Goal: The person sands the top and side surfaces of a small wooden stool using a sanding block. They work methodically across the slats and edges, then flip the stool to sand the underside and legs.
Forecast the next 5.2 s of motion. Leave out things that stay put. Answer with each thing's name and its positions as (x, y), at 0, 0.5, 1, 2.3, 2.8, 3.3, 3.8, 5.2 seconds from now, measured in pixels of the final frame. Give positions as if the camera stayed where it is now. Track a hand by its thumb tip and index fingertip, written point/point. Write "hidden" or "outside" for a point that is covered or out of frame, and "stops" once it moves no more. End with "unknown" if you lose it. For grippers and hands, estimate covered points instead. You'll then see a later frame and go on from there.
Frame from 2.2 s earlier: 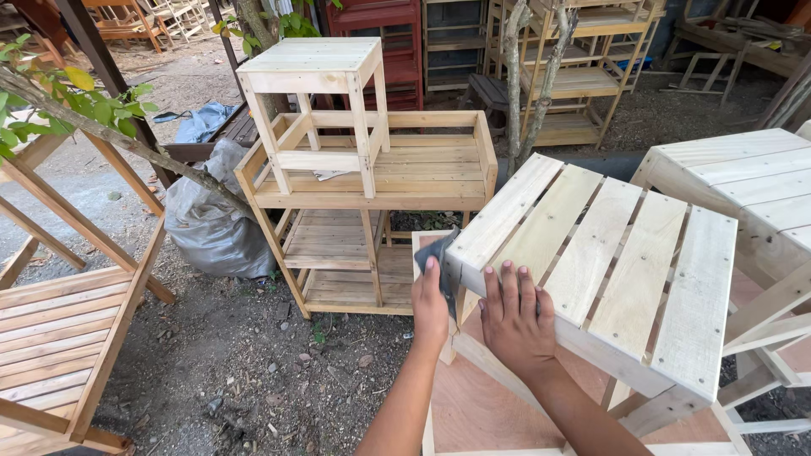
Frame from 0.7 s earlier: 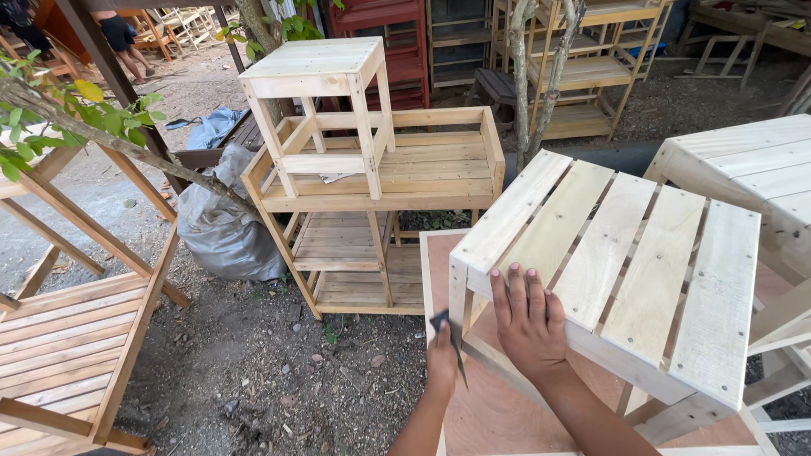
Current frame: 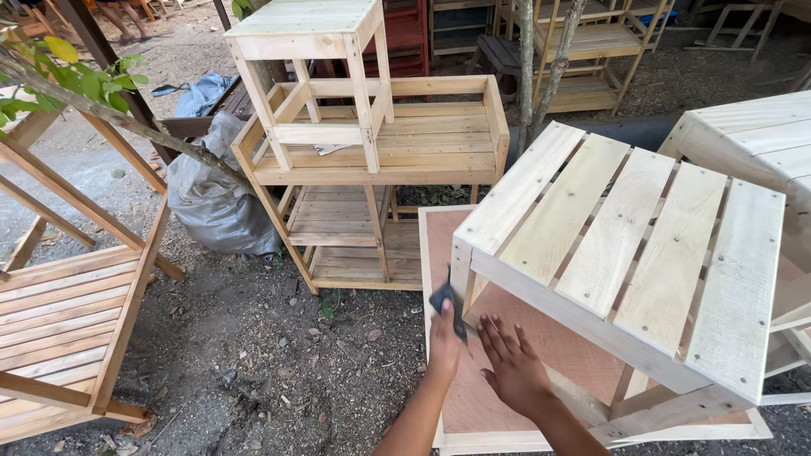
small pale slatted wooden stool: (613, 258) (611, 262) (615, 254) (615, 264) (616, 262) (616, 269) (620, 267) (615, 280)
dark folded sandpaper: (447, 304) (446, 325) (445, 313) (446, 333) (448, 332) (448, 347) (449, 313) (435, 353)
left hand: (444, 296)/(463, 304) (446, 307)/(457, 315) (445, 297)/(462, 302) (438, 312)/(459, 311) (434, 313)/(455, 313) (433, 323)/(451, 320) (433, 301)/(454, 303) (441, 314)/(449, 332)
right hand: (483, 371)/(484, 326) (488, 373)/(481, 327) (489, 370)/(479, 323) (503, 379)/(480, 329) (503, 381)/(479, 331) (503, 386)/(478, 331) stops

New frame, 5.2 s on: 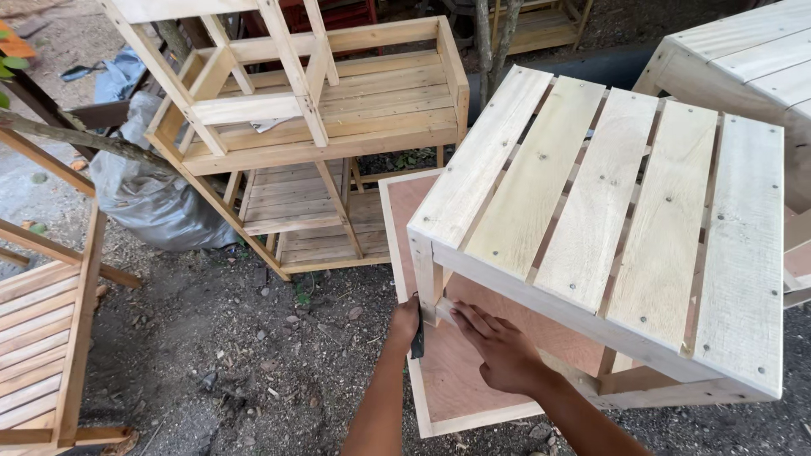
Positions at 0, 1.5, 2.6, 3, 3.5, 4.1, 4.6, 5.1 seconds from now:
small pale slatted wooden stool: (593, 233) (593, 214) (584, 214) (585, 213) (584, 214) (591, 228) stops
dark folded sandpaper: (417, 329) (418, 284) (413, 267) (409, 263) (414, 282) (427, 267) (426, 241) (428, 233)
left hand: (418, 289)/(429, 305) (407, 247)/(422, 251) (406, 241)/(422, 253) (405, 238)/(421, 252) (405, 246)/(423, 258) (412, 249)/(429, 242) (419, 252)/(409, 224) (435, 252)/(415, 221)
right hand: (491, 362)/(457, 311) (490, 353)/(460, 298) (488, 352)/(456, 297) (487, 353)/(456, 297) (486, 353)/(456, 297) (496, 271)/(489, 214) (499, 261)/(486, 215) (502, 260)/(484, 216)

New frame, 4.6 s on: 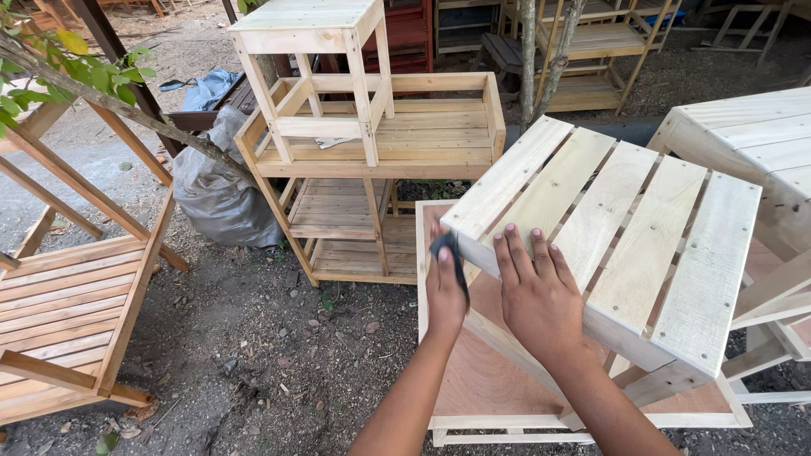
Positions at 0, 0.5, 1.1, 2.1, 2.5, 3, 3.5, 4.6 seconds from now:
small pale slatted wooden stool: (593, 251) (596, 251) (592, 251) (591, 243) (592, 240) (589, 241) (587, 243) (594, 234)
dark folded sandpaper: (450, 256) (453, 248) (442, 288) (446, 215) (445, 198) (447, 233) (445, 247) (437, 204)
left hand: (442, 262)/(438, 240) (457, 265)/(443, 237) (443, 273)/(434, 256) (446, 238)/(438, 211) (442, 223)/(432, 195) (444, 236)/(429, 208) (445, 239)/(434, 213) (448, 214)/(438, 196)
right hand: (511, 276)/(504, 234) (514, 275)/(502, 234) (512, 272)/(499, 228) (504, 261)/(493, 217) (505, 259)/(494, 214) (502, 259)/(494, 214) (502, 259)/(492, 214) (509, 248)/(485, 216)

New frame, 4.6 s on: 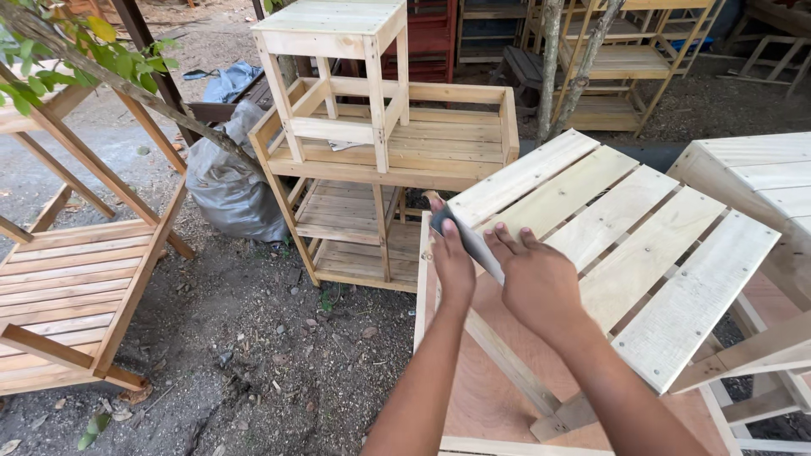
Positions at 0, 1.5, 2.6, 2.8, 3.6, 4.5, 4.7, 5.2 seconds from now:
small pale slatted wooden stool: (601, 263) (595, 244) (597, 239) stops
dark folded sandpaper: (442, 218) (437, 217) (490, 276) (442, 223) (447, 217) (447, 242) (465, 213) (455, 258)
left hand: (452, 229)/(444, 209) (451, 227)/(437, 210) (476, 253)/(461, 235) (443, 223)/(448, 218) (447, 216)/(437, 207) (439, 220)/(457, 219) (460, 221)/(454, 204) (442, 242)/(457, 234)
right hand: (511, 270)/(490, 234) (503, 253)/(482, 228) (505, 255)/(484, 229) stops

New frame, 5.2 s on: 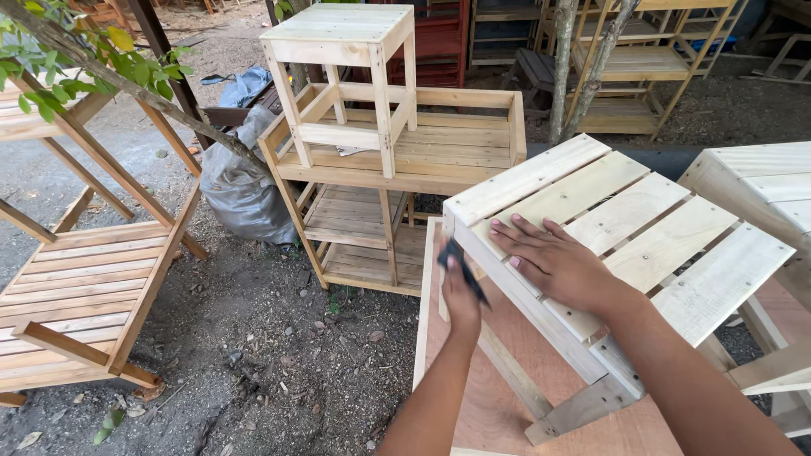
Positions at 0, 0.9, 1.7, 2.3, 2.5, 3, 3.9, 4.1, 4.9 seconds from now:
small pale slatted wooden stool: (606, 248) (607, 248) (606, 249) (607, 260) (606, 265) (612, 264) (601, 267) (597, 268) (599, 257)
dark folded sandpaper: (460, 265) (453, 286) (450, 282) (463, 243) (460, 296) (458, 273) (451, 252) (451, 276) (434, 262)
left hand: (447, 249)/(463, 240) (445, 250)/(464, 252) (444, 252)/(456, 243) (453, 255)/(470, 245) (452, 263)/(467, 258) (457, 262)/(469, 256) (472, 262)/(442, 246) (443, 259)/(453, 237) (433, 248)/(427, 249)
right hand: (514, 262)/(493, 234) (513, 260)/(493, 236) (514, 262)/(493, 239) (489, 289)/(499, 235) (502, 280)/(501, 230) (505, 284)/(507, 235) (499, 292)/(498, 241) (489, 286)/(495, 238) (510, 262)/(496, 227)

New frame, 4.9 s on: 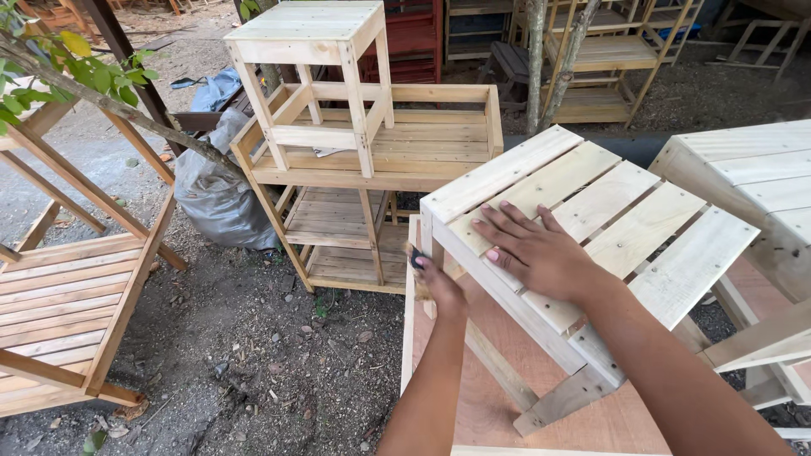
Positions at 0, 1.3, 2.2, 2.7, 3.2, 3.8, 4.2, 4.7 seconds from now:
small pale slatted wooden stool: (578, 246) (574, 246) (579, 248) (577, 248) (577, 243) (580, 250) (580, 250) (561, 257)
dark folded sandpaper: (417, 260) (404, 239) (409, 261) (410, 266) (420, 259) (445, 342) (440, 339) (534, 360)
left hand: (415, 246)/(410, 247) (401, 252)/(418, 231) (401, 259)/(410, 235) (404, 256)/(419, 240) (408, 223)/(430, 227) (436, 304)/(448, 308) (437, 306)/(429, 310) (422, 208)/(430, 204)
right hand: (491, 256)/(476, 222) (481, 266)/(464, 230) (485, 268)/(467, 231) (486, 268)/(465, 232) (498, 295)/(482, 253) (461, 331)/(477, 301) (457, 326)/(451, 324) (532, 371)/(536, 337)

